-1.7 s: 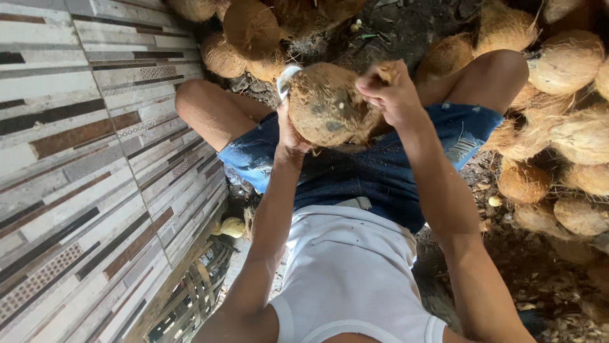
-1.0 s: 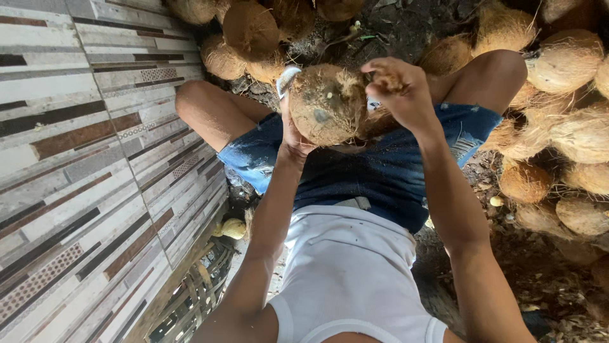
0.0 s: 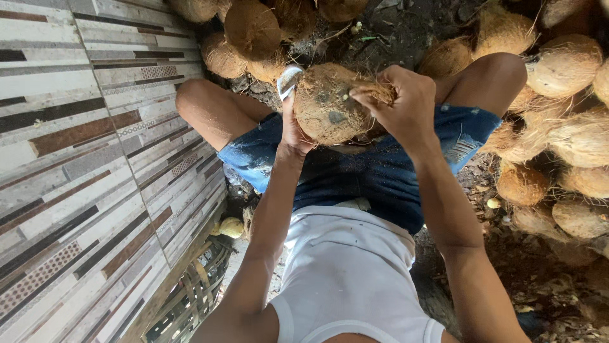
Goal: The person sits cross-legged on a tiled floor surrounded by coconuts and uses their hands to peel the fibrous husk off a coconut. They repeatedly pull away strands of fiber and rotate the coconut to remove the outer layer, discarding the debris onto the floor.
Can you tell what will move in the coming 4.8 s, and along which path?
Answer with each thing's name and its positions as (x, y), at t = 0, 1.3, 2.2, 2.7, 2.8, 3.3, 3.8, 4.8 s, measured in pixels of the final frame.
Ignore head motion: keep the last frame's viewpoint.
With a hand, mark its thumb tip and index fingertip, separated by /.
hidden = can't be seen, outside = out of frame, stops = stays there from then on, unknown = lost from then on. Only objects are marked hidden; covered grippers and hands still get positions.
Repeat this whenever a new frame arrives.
bunch of coconut husk fibers: (377, 92) (378, 80) (382, 101) (394, 77) (395, 87) (387, 76) (364, 89) (373, 107)
left hand: (293, 98)/(319, 89) (290, 114)/(309, 96) (294, 87)/(323, 84) (308, 113)/(315, 85) (321, 129)/(309, 85) (308, 93)/(329, 88) (307, 93)/(334, 86) (312, 94)/(340, 90)
right hand: (357, 96)/(377, 93) (362, 101)/(356, 93) (367, 91)/(370, 111) (368, 88)/(369, 96) (364, 96)/(361, 95) (378, 78)/(368, 95) (342, 101)/(351, 96) (360, 92)/(361, 101)

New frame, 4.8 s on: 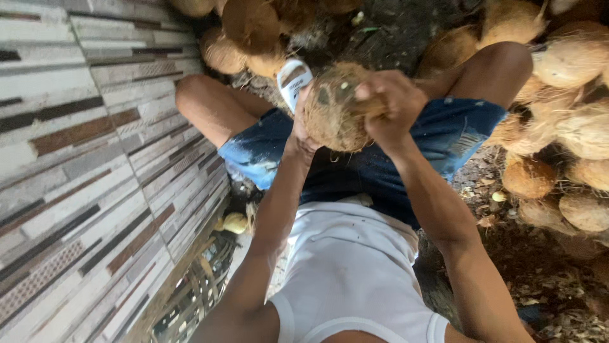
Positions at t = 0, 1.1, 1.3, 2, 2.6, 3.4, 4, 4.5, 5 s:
brown fibrous coconut: (341, 107) (327, 96) (325, 94) (326, 91) (328, 92) (343, 86) (335, 83) (344, 79) (345, 89)
bunch of coconut husk fibers: (373, 105) (364, 78) (369, 76) (391, 83) (379, 77) (385, 101) (365, 94) (362, 102) (380, 101)
left hand: (311, 92)/(340, 88) (295, 101)/(296, 65) (303, 104)/(290, 69) (289, 88)/(306, 76) (295, 102)/(292, 64) (315, 95)/(303, 77) (314, 90)/(297, 75) (339, 104)/(304, 68) (340, 114)/(310, 71)
right hand: (360, 90)/(361, 99) (345, 86)/(357, 89) (349, 80)/(362, 99) (365, 84)/(382, 107) (353, 75)/(375, 104) (365, 99)/(385, 118) (334, 100)/(363, 100) (351, 99)/(362, 110) (357, 115)/(378, 126)

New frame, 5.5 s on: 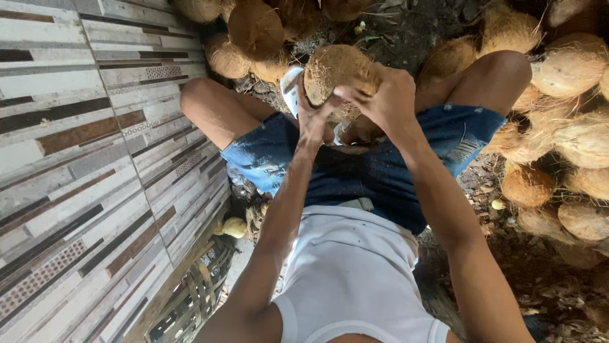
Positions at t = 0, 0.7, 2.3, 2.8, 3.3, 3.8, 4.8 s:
bunch of coconut husk fibers: (366, 89) (385, 76) (357, 97) (394, 68) (370, 79) (395, 79) (401, 63)
left hand: (336, 103)/(299, 73) (327, 102)/(299, 79) (316, 97)/(326, 82) (320, 103)/(315, 88) (331, 100)/(298, 79) (328, 110)/(305, 84) (320, 96)/(299, 77)
right hand: (337, 97)/(357, 69) (361, 92)/(379, 100) (353, 87)/(354, 83) (375, 75)/(379, 88) (349, 76)/(370, 91) (379, 67)/(382, 69) (375, 75)/(412, 68)

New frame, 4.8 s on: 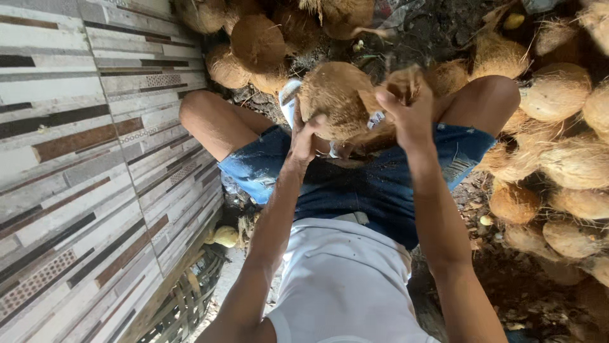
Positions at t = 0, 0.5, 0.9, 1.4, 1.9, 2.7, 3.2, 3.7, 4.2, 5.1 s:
bunch of coconut husk fibers: (400, 88) (364, 108) (409, 89) (398, 87) (404, 83) (400, 94) (365, 98) (398, 87) (406, 98) (414, 112)
left hand: (320, 114)/(299, 94) (312, 113)/(322, 105) (314, 111)/(326, 108) (317, 114)/(311, 103) (316, 120)/(305, 102) (306, 110)/(318, 99) (318, 112)/(289, 96) (324, 123)/(302, 97) (305, 119)/(320, 102) (302, 110)/(317, 102)
right hand: (375, 98)/(409, 92) (349, 108)/(358, 102) (379, 90)/(382, 98) (390, 93)/(389, 88) (383, 93)/(388, 95) (384, 101)/(390, 111) (339, 109)/(356, 103) (378, 96)/(409, 85) (384, 100)/(393, 107) (429, 99)/(423, 126)

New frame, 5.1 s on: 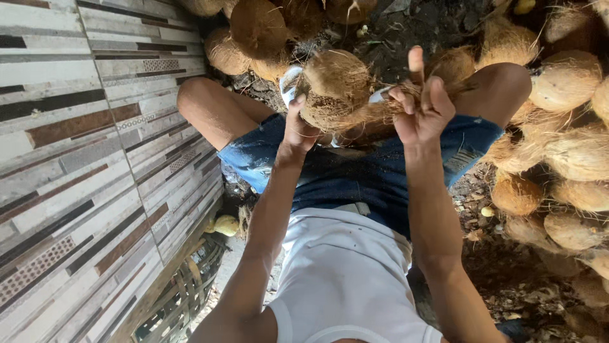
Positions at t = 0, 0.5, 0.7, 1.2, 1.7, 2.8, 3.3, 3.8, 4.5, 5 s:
brown fibrous coconut: (334, 90) (327, 92) (332, 94) (338, 96) (341, 88) (334, 96) (342, 99) (345, 98) stops
bunch of coconut husk fibers: (422, 97) (378, 100) (360, 96) (400, 65) (392, 69) (397, 88) (360, 70) (400, 67) (407, 68) (419, 85)
left hand: (305, 96)/(320, 88) (301, 107)/(313, 89) (311, 111)/(317, 95) (312, 113)/(313, 97) (318, 102)/(320, 94) (308, 107)/(317, 89) (318, 109)/(322, 89) (317, 110)/(324, 91) (323, 116)/(324, 94) (321, 108)/(321, 85)
right hand: (437, 83)/(430, 112) (362, 100)/(371, 81) (335, 112)/(354, 76) (378, 75)/(402, 85) (361, 91)/(372, 93) (376, 85)/(381, 93) (346, 85)/(352, 93) (373, 84)/(382, 88) (374, 81)/(385, 83) (421, 84)/(407, 91)

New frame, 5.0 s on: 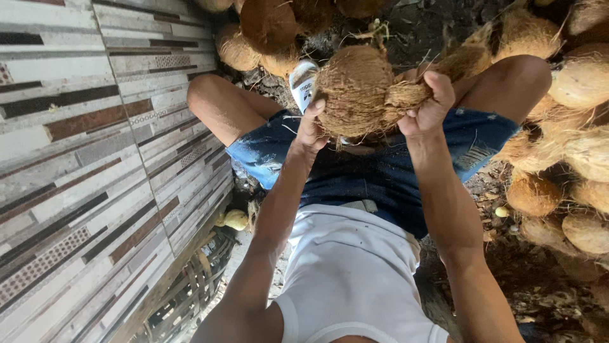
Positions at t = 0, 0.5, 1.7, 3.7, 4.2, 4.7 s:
brown fibrous coconut: (355, 91) (329, 80) (333, 90) (309, 101) (309, 105) (315, 97)
bunch of coconut husk fibers: (428, 81) (392, 75) (430, 53) hidden outside outside
left hand: (328, 104)/(329, 81) (326, 120)/(310, 87) (304, 108)/(316, 93) (291, 123)/(290, 102) (283, 119)/(295, 101) (290, 111)/(302, 94)
right hand: (431, 80)/(416, 87) (363, 107)/(380, 83) (367, 76)/(376, 69) unknown

